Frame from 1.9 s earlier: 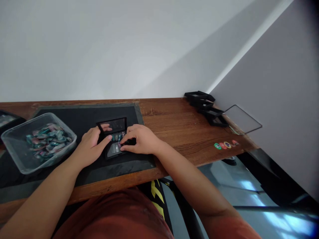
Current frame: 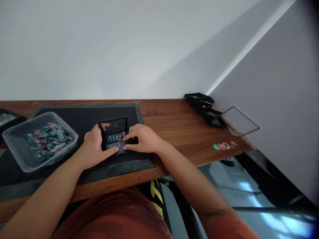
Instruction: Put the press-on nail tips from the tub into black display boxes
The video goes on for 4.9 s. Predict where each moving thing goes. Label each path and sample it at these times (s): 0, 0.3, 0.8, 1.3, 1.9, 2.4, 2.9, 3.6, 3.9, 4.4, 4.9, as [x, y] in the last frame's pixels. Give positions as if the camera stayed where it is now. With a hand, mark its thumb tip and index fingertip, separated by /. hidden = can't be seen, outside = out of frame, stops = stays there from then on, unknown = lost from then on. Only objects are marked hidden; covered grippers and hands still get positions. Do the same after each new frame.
black hinged display box with clear windows: [115, 139] [115, 138] [115, 139] [117, 138] [117, 139] [117, 138] [117, 139] [118, 146] stops
left hand: [118, 146]/[110, 126] [118, 145]/[109, 126] [110, 134]/[100, 117] [106, 133]/[109, 126] stops
right hand: [123, 149]/[123, 142] [122, 149]/[121, 143] [122, 151]/[121, 143] [128, 130]/[135, 136] [126, 141]/[127, 138] [126, 143]/[126, 140] [134, 120]/[131, 122] [129, 150]/[130, 145] [130, 156]/[130, 152] stops

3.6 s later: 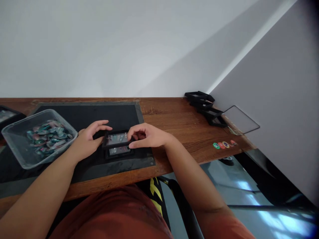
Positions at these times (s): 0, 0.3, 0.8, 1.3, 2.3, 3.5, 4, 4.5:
black hinged display box with clear windows: [118, 143] [116, 144] [116, 144] [116, 144] [117, 143] [117, 141] [118, 139] [118, 137]
right hand: [128, 147]/[129, 143] [129, 154]/[130, 150] [129, 155]/[130, 150] [129, 155]/[131, 151] [128, 156]/[131, 151] [128, 151]/[132, 147] [128, 148]/[132, 145] [127, 144]/[131, 141]

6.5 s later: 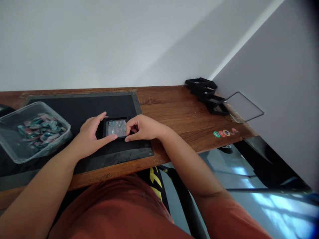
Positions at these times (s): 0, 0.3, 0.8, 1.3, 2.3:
left hand: [116, 135]/[106, 113] [116, 135]/[107, 113] [109, 127]/[104, 112] [112, 127]/[114, 123] [101, 119]/[104, 119]
right hand: [126, 140]/[129, 136] [125, 142]/[120, 113] [125, 141]/[119, 113] [125, 139]/[117, 109] [126, 146]/[113, 104]

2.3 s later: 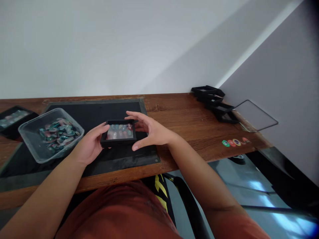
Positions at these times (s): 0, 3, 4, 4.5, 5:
black hinged display box with clear windows: [119, 133] outside outside [120, 111] [153, 98]
left hand: [111, 125]/[114, 125] outside outside [130, 124]/[118, 93] [159, 109]/[150, 82]
right hand: [134, 152]/[123, 112] [133, 149]/[126, 125] [133, 153]/[126, 127] [138, 135]/[126, 110] [169, 92]/[146, 96]

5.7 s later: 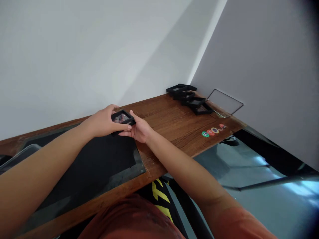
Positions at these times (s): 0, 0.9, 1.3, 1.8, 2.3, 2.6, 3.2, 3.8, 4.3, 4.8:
black hinged display box with clear windows: [123, 119] [102, 135] [105, 131] [99, 139] [101, 133] [99, 139] [105, 134] [108, 129] [103, 132] [97, 132]
left hand: [129, 127]/[119, 107] [101, 116]/[103, 118] [97, 114]/[98, 110] [89, 118]/[90, 111] [93, 133]/[62, 102] [105, 152]/[79, 131] [109, 143]/[94, 130] [123, 143]/[107, 128] [105, 138]/[103, 131] [102, 136]/[101, 135]
right hand: [129, 111]/[118, 118] [115, 130]/[109, 136] [115, 129]/[108, 134] [109, 135]/[105, 138] [110, 133]/[108, 135] [109, 138]/[108, 137] [113, 132]/[113, 133] [112, 132]/[116, 132] [101, 141]/[110, 138] [99, 138]/[108, 138]

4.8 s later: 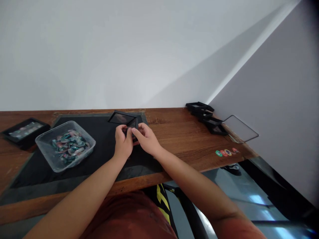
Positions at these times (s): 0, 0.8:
black hinged display box with clear windows: [127, 124] [148, 124]
left hand: [129, 128]/[127, 127] [133, 139]/[134, 133]
right hand: [131, 129]/[136, 131] [155, 121]/[157, 123]

